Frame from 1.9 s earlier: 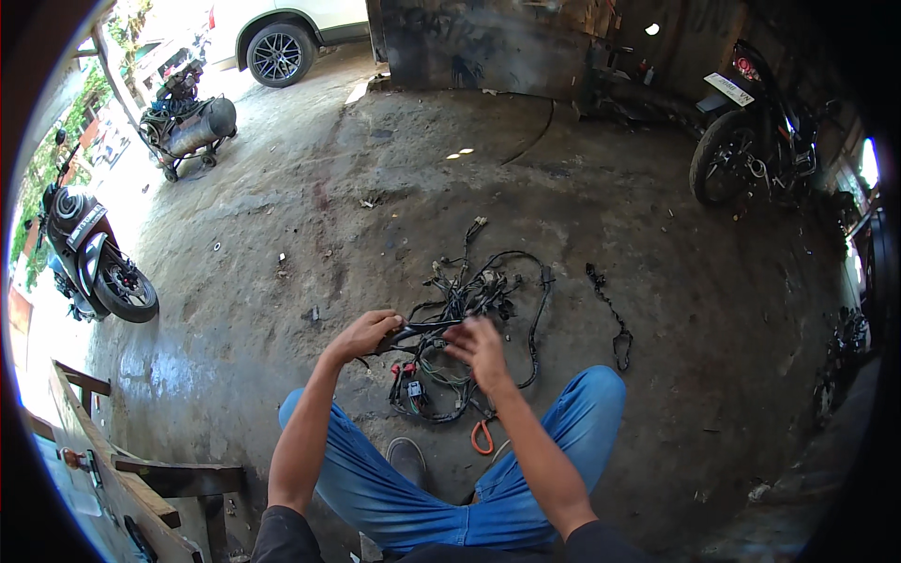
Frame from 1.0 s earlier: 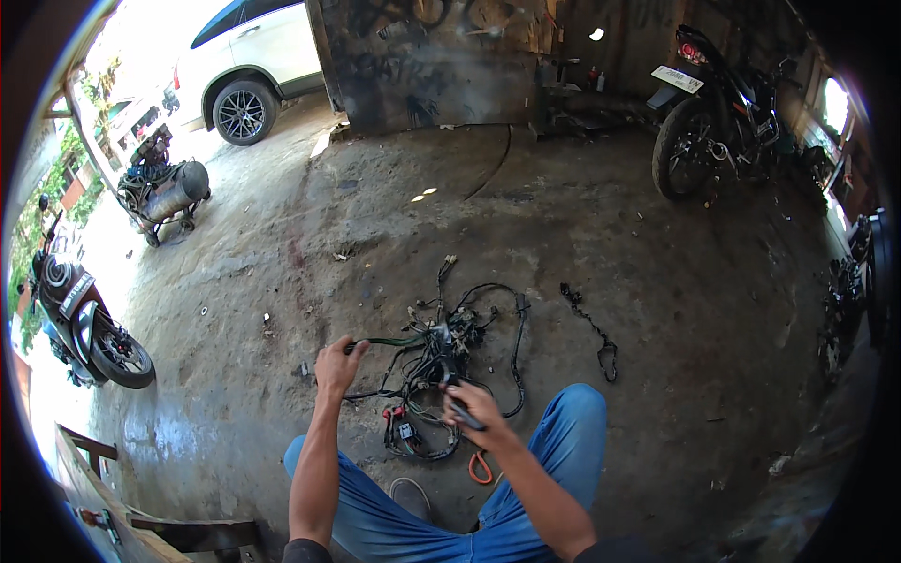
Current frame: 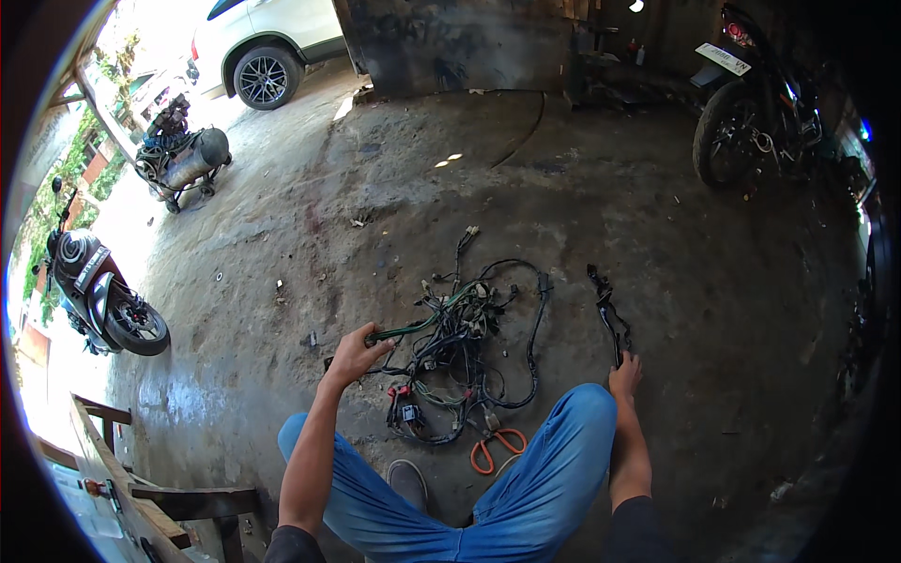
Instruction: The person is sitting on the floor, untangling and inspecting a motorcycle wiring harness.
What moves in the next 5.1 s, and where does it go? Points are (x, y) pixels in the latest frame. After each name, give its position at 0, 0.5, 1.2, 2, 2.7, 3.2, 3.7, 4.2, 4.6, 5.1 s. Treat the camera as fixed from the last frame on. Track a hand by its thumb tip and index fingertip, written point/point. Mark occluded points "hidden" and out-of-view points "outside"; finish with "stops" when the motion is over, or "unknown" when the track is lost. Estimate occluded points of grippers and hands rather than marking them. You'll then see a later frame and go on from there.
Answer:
tangled motorcycle wiring harness: (459, 338) (453, 341) (425, 353) (446, 330) (458, 343) (455, 344) (464, 337) (457, 338) stops
black wire sleeve piece: (612, 332) (621, 447) hidden hidden hidden hidden hidden hidden hidden hidden
twisted strip of black tape: (607, 301) (613, 388) (605, 501) stops
left hand: (394, 341)/(381, 339) (373, 321)/(366, 326) (319, 248)/(348, 240) (409, 273)/(434, 271) (416, 391)/(423, 391) (423, 369)/(437, 386) (420, 358)/(424, 382) (417, 370)/(415, 388) (412, 376)/(430, 400) (429, 401)/(432, 400)
right hand: (616, 369)/(625, 353) (624, 482)/(633, 471) (444, 369)/(444, 331) (423, 346)/(410, 338) (492, 327)/(488, 309) (464, 359)/(459, 340) (457, 357)/(455, 345) (447, 366)/(453, 358) (447, 374)/(454, 363) (465, 395)/(461, 384)

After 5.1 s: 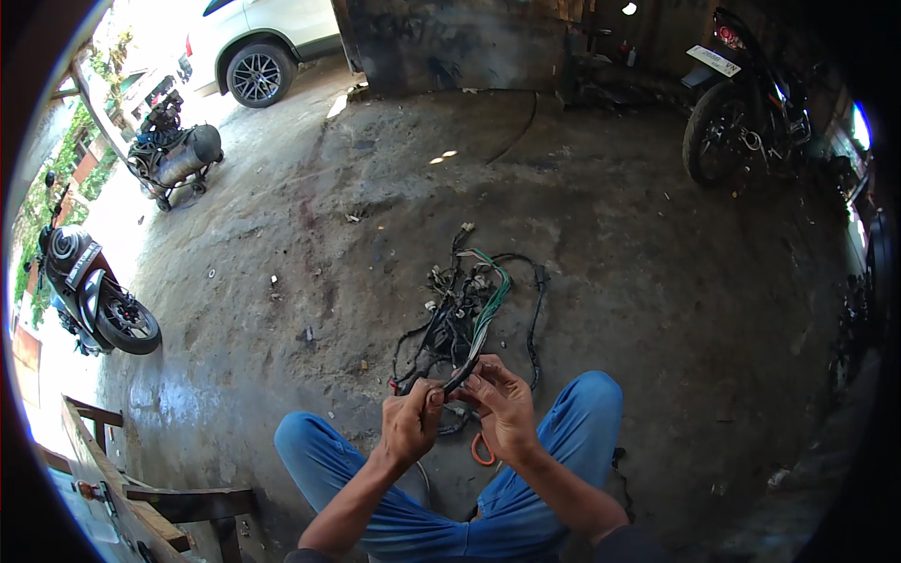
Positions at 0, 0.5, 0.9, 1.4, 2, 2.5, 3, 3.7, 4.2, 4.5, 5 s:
tangled motorcycle wiring harness: (462, 321) (460, 325) (453, 330) (458, 353) (437, 345) (439, 329) (437, 318) (440, 318) (440, 319) (440, 321) (431, 333)
left hand: (436, 388)/(438, 386) (449, 390)/(449, 384) (438, 408)/(435, 398) (430, 368)/(444, 394) (402, 324)/(416, 331) (418, 384)/(411, 378) (433, 414)/(415, 392) (437, 418)/(415, 396) (442, 419)/(421, 396) (442, 418)/(422, 395) (447, 395)/(428, 391)
right hand: (473, 379)/(469, 368) (495, 384)/(487, 377) (488, 384)/(495, 363) (429, 341)/(434, 327) (454, 319)/(453, 308) (466, 350)/(470, 339) (470, 358)/(474, 349) (456, 398)/(458, 382) (462, 400)/(467, 386) (462, 392)/(467, 389) (463, 380)/(462, 370)

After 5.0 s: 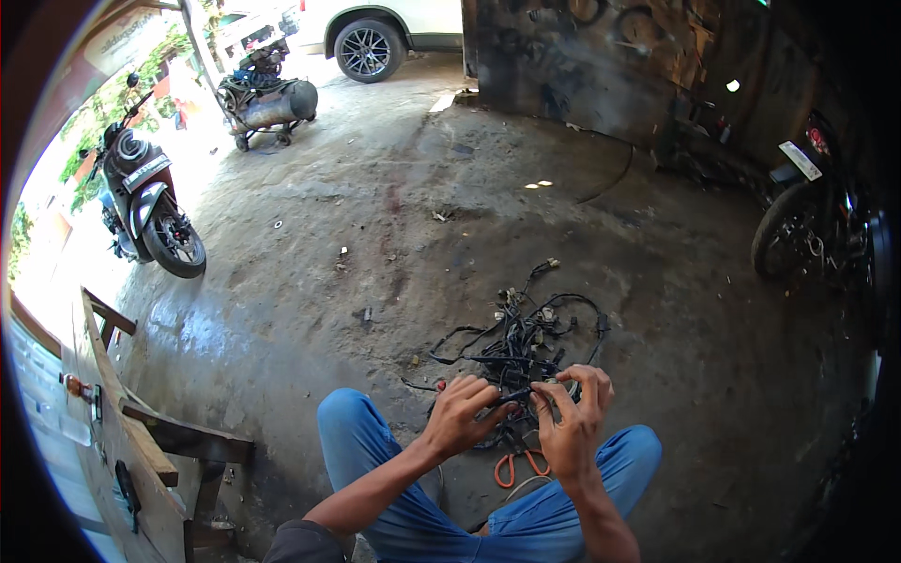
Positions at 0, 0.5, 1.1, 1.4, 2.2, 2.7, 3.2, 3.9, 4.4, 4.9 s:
tangled motorcycle wiring harness: (518, 349) (516, 356) (516, 357) (531, 360) (537, 345) (536, 342) (533, 341) (527, 346) stops
left hand: (512, 410)/(495, 402) (524, 428)/(511, 422) (522, 441)/(513, 434) (516, 422)/(502, 421) (514, 443)/(496, 425) (523, 446)/(501, 429) (534, 439)/(509, 430) (526, 440)/(511, 426) (531, 443)/(510, 432) (514, 418)/(502, 421)
right hand: (537, 400)/(541, 390) (548, 421)/(553, 413) (547, 426)/(551, 423) (539, 409)/(547, 404) (540, 427)/(551, 422) (542, 431)/(550, 428) (548, 433)/(552, 436) (540, 430)/(550, 426) (541, 435)/(550, 433) (551, 406)/(557, 390)

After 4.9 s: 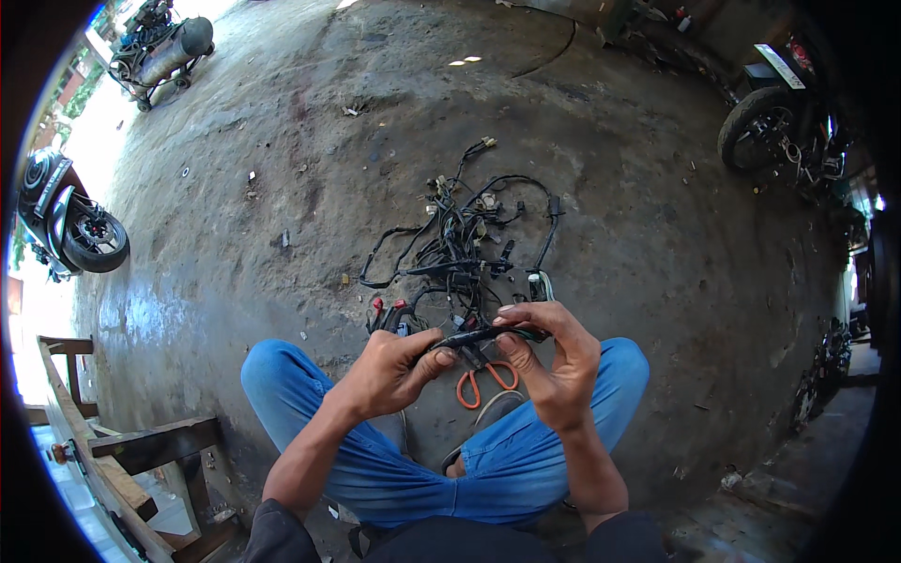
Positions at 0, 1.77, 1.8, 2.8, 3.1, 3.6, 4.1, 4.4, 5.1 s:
tangled motorcycle wiring harness: (459, 258) (457, 253) (456, 253) (444, 251) (443, 251) (435, 250) (449, 270) stops
left hand: (456, 357)/(443, 358) (479, 396)/(444, 388) (479, 395)/(444, 388) (471, 371)/(450, 359) (469, 356)/(446, 353) (458, 352)/(441, 330) (336, 286)/(368, 286) (341, 242)/(375, 243) (337, 236)/(368, 218)
right hand: (503, 339)/(509, 319) (519, 380)/(529, 361) (517, 380)/(527, 361) (499, 354)/(508, 350) (495, 338)/(500, 325) (503, 332)/(514, 302) (426, 341)/(435, 317) (453, 351)/(459, 327) (474, 369)/(500, 361)

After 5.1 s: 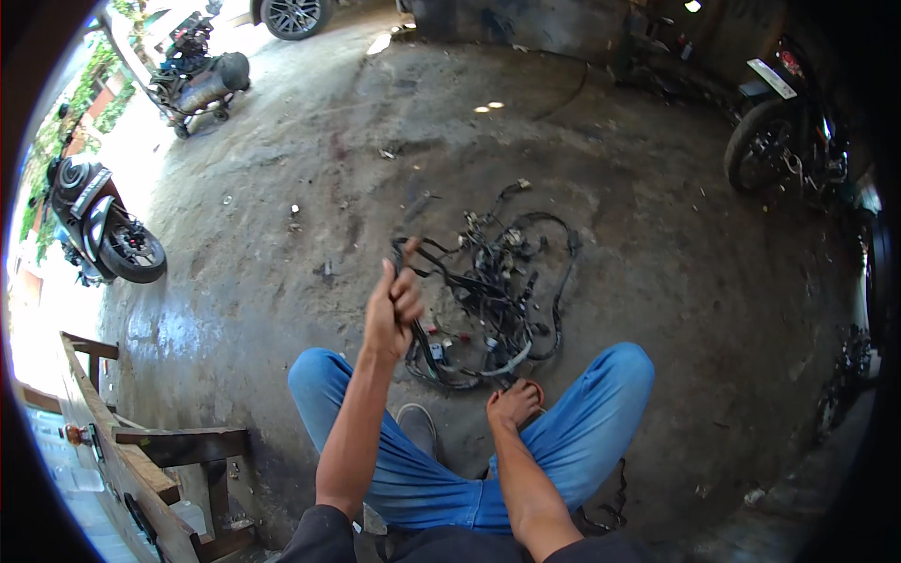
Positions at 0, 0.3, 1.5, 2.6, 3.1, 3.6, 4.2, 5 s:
tangled motorcycle wiring harness: (481, 293) (484, 295) (486, 292) (488, 292) (488, 285) (492, 282) (498, 280) (499, 284)
orange-handled scissors: (518, 390) (513, 392) (477, 445) (456, 402) (454, 400) (455, 394) (470, 400) (483, 395)
left hand: (384, 261)/(410, 247) (374, 271)/(387, 274) (381, 277)/(400, 277) (377, 269)/(385, 295) (386, 267)/(390, 293) (396, 266)/(404, 293) (418, 276)/(431, 304) (442, 303)/(464, 328)
right hand: (500, 393)/(524, 386) (499, 393)/(522, 385) (471, 426)/(464, 444) (462, 380)/(438, 407) (458, 381)/(434, 408) (462, 375)/(442, 406) (475, 378)/(456, 410) (490, 381)/(472, 410)

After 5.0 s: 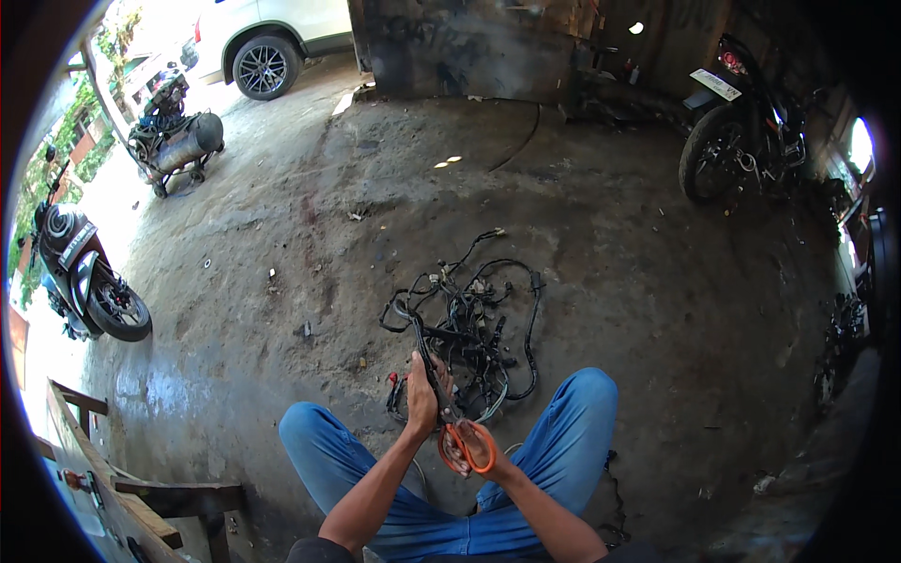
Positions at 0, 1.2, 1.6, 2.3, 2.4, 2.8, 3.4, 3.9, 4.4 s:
tangled motorcycle wiring harness: (465, 332) (462, 335) (454, 335) (449, 336) stops
orange-handled scissors: (460, 435) (466, 438) (472, 437) (483, 435) (484, 438) (483, 433) (482, 431) (490, 439) (488, 446)
left hand: (413, 354)/(437, 375) (414, 359)/(441, 375) (423, 362)/(452, 384) (436, 365)/(463, 390) (434, 364)/(463, 389) (441, 369)/(465, 397) (458, 376)/(464, 397) (472, 384)/(486, 401) (455, 370)/(485, 382)
right hand: (465, 421)/(453, 449) (480, 420)/(460, 455) (482, 420)/(461, 455) (496, 415)/(477, 454) (496, 418)/(478, 457) (497, 411)/(474, 452) (510, 402)/(471, 442) (508, 422)/(483, 451) (509, 433)/(482, 462)

